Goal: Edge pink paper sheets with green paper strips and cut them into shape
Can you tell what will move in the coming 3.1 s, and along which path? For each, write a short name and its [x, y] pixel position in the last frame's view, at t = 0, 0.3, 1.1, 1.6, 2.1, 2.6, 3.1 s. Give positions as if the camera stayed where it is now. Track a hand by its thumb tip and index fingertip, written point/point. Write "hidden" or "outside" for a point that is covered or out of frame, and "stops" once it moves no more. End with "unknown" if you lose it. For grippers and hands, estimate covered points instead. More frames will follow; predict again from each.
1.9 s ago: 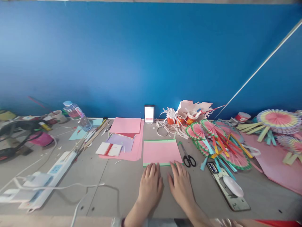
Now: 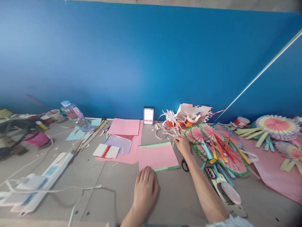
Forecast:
light green paper strip: [174, 138] [175, 139] [168, 151] [160, 160] [156, 154] [168, 153] [170, 154]
left hand: [152, 179]/[154, 171] [154, 179]/[155, 168] [160, 158]/[162, 154] [160, 153]/[160, 156] [156, 149]/[155, 153] [159, 153]/[158, 156] [162, 157]/[161, 161]
right hand: [174, 140]/[173, 139] [176, 134]/[175, 133] [167, 155]/[167, 142] [159, 159]/[161, 145] [159, 161]/[159, 148] [175, 151]/[174, 147] [175, 153]/[174, 150]

